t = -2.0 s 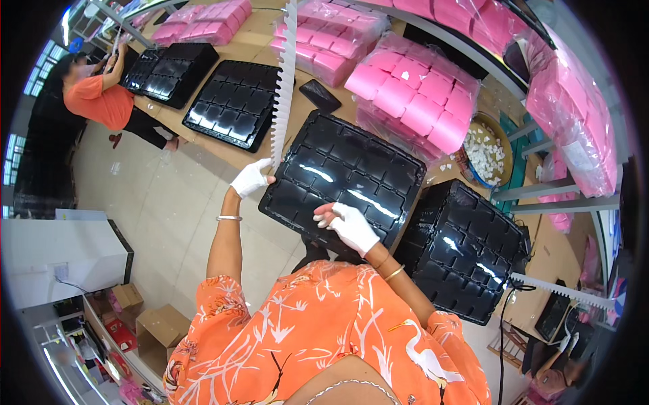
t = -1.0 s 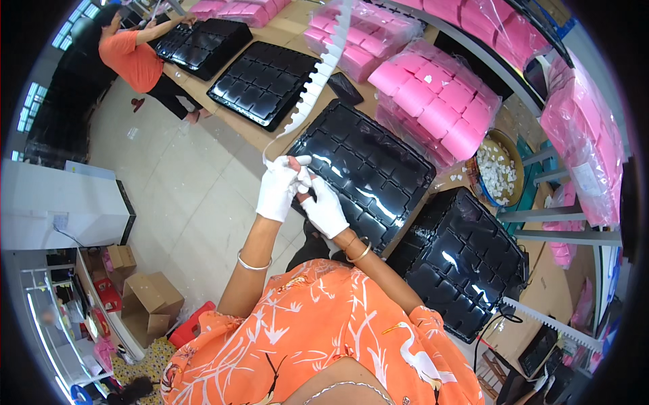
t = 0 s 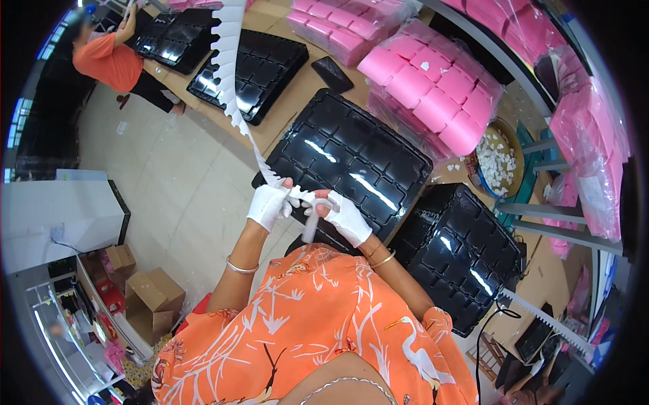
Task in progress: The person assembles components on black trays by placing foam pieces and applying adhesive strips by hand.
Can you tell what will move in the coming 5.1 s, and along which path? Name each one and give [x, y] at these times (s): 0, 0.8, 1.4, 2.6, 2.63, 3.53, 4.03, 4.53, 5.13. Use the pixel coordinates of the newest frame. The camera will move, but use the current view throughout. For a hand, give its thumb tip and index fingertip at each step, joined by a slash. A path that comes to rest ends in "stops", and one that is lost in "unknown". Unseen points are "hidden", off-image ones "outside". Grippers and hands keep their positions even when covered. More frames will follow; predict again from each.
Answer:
white serrated adhesive strip: [228, 91] [309, 80] [229, 76] [224, 54] [224, 54] [252, 63] [348, 117] [265, 119] [241, 124]
left hand: [292, 182]/[297, 191] [285, 196]/[285, 200] [264, 202]/[261, 203] [271, 197]/[272, 194] [272, 198]/[272, 194] [278, 199]/[277, 197] [315, 211]/[317, 216] [315, 221]/[314, 229] [288, 225]/[284, 229]
right hand: [316, 204]/[310, 196] [310, 186]/[312, 183] [364, 121]/[366, 124] [416, 163]/[419, 164] [415, 163]/[418, 164] [374, 205]/[373, 204] [332, 223]/[332, 218] [341, 239]/[339, 235] [358, 239]/[364, 239]

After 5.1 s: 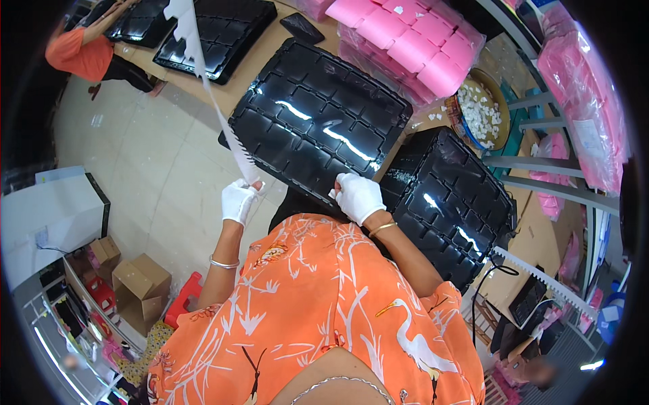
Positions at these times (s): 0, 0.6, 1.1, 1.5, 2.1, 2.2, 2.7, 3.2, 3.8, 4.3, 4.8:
white serrated adhesive strip: [206, 83] [229, 82] [254, 83] [267, 77] [244, 67] [229, 69] [237, 56] [241, 53] [218, 52] [191, 12] outside
left hand: [260, 183]/[257, 189] [270, 171]/[269, 173] [270, 174]/[269, 175] [267, 175]/[270, 178] [241, 163]/[247, 168] [229, 160]/[233, 164] [230, 148]/[224, 143] [231, 144]/[228, 144] [220, 137]/[219, 142] [229, 127]/[225, 119] [295, 116]/[301, 109]
right hand: [336, 192]/[343, 191] [338, 192]/[342, 190] [331, 183]/[329, 182] [282, 175]/[283, 171] [261, 164]/[265, 163] [254, 150]/[261, 149] [248, 138]/[254, 132] [246, 137]/[249, 136] [274, 113]/[277, 115] [499, 133]/[500, 132] [467, 100]/[469, 97]

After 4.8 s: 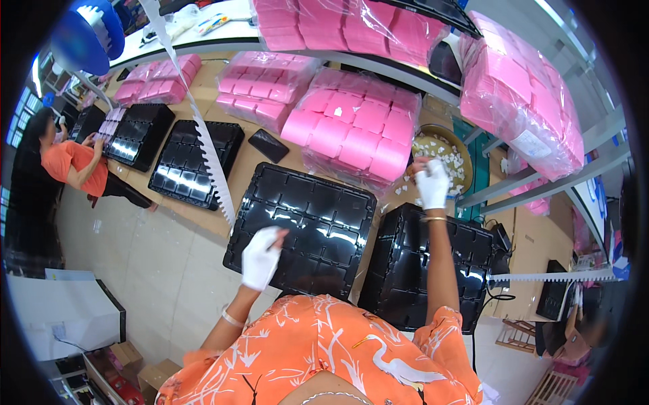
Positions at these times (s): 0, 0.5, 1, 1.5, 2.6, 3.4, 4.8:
pink slotted foam sheet: [350, 127] [350, 127] [350, 131] [353, 127] [342, 134] [301, 218] [301, 234]
left hand: [276, 239]/[279, 231] [293, 133]/[288, 116] [291, 132]/[292, 128] [287, 129]/[287, 125] [285, 108]/[282, 109] [236, 231]/[235, 229] [283, 204]/[275, 186]
right hand: [418, 165]/[419, 162] [358, 114]/[357, 109] [340, 117]/[342, 115] [443, 139]/[447, 129] [400, 146]/[402, 143] [340, 272]/[338, 264] [317, 227]/[335, 203]

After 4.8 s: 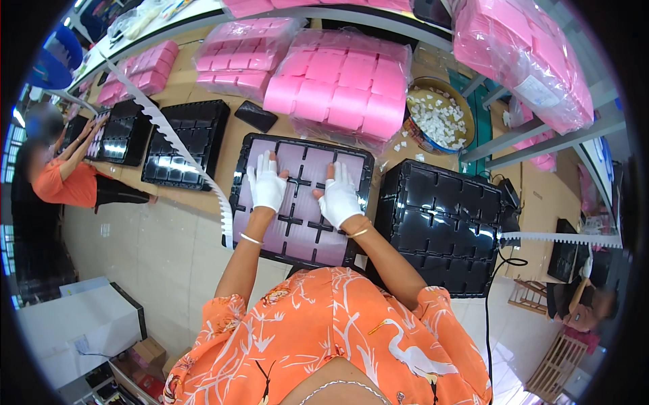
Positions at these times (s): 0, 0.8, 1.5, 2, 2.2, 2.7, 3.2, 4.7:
black plastic tray: [300, 200] [300, 200] [300, 200] [296, 204] [296, 201] [298, 202] [271, 217] [200, 140]
pink slotted foam sheet: [301, 200] [300, 202] [297, 199] [297, 199] [297, 199] [297, 199] [271, 203] hidden
left hand: [280, 172]/[270, 155] [272, 167]/[254, 153] [262, 240]/[242, 226] [269, 251]/[253, 238] [254, 260]/[248, 250] [216, 241]/[227, 237] [268, 262]/[275, 241] [174, 177]/[178, 181]
right hand: [317, 191]/[333, 165] [327, 183]/[346, 160] [338, 266]/[337, 262] [348, 264]/[346, 262] [349, 261]/[346, 260] [346, 261]/[346, 259] [328, 282]/[316, 270] [340, 228]/[334, 203]

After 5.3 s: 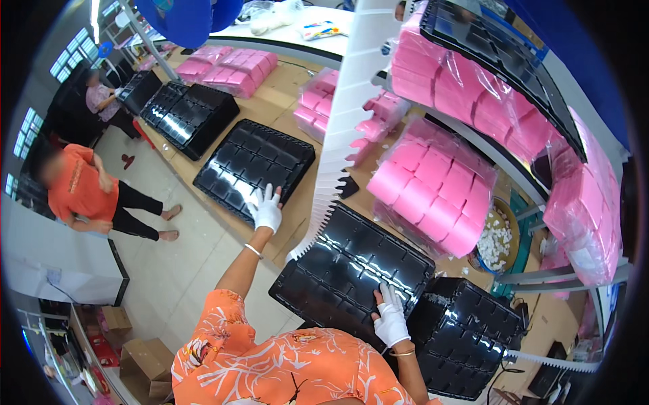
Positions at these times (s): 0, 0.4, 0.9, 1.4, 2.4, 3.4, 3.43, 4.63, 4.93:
white serrated adhesive strip: [343, 127] [343, 127] [294, 141] [321, 182] [380, 228] [251, 155] [249, 159] [328, 244] [328, 244]
small white adhesive tab: hidden hidden hidden hidden hidden [372, 305] [372, 310] [381, 314] [396, 313]
left hand: [279, 206]/[279, 189] [279, 201]/[282, 186] [298, 244]/[321, 233] [342, 286]/[335, 287] [353, 287]/[357, 279] [295, 271]/[293, 273] [288, 269]/[286, 270] [262, 348]/[259, 347] [258, 350]/[252, 345]
right hand: [376, 315]/[378, 291] [377, 315]/[380, 290] [375, 313]/[378, 290] [360, 309]/[363, 294] [379, 307]/[380, 305] [380, 300]/[379, 293] [379, 303]/[377, 296] [384, 308]/[389, 308] [395, 307]/[402, 308]

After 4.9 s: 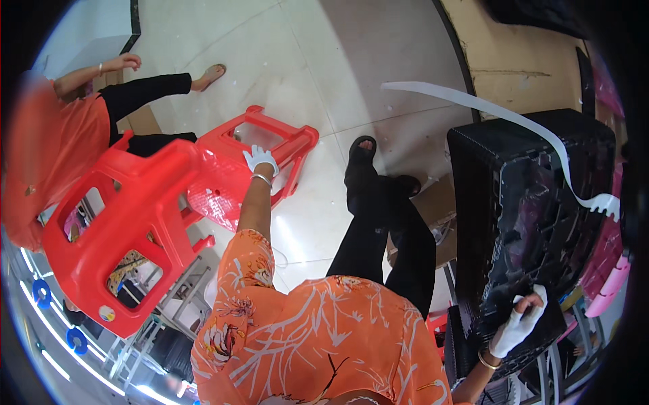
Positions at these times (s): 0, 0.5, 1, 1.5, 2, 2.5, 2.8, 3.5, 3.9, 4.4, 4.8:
red plastic stool: [243, 167] [251, 169] [309, 149] [378, 205] stops
small white adhesive tab: [518, 300] [510, 301] [509, 299] [567, 245] [580, 131] [584, 140] [585, 138] hidden hidden hidden hidden
left hand: [272, 164]/[267, 152] [275, 164]/[269, 159] [348, 147]/[345, 140] [383, 89]/[381, 76] [548, 65]/[544, 47] [540, 92]/[529, 87] [546, 131]/[533, 121] [537, 221]/[514, 195] [561, 182]/[537, 156] [560, 126]/[550, 89] [548, 120]/[538, 99]
right hand: [527, 297]/[525, 298] [520, 299]/[518, 300] [518, 296]/[515, 298] [572, 249]/[583, 238] [588, 138]/[591, 130] [591, 146]/[594, 138] [593, 145]/[591, 143] [593, 131]/[598, 127] [590, 131]/[598, 125] [596, 140]/[603, 127] [592, 138]/[598, 126]

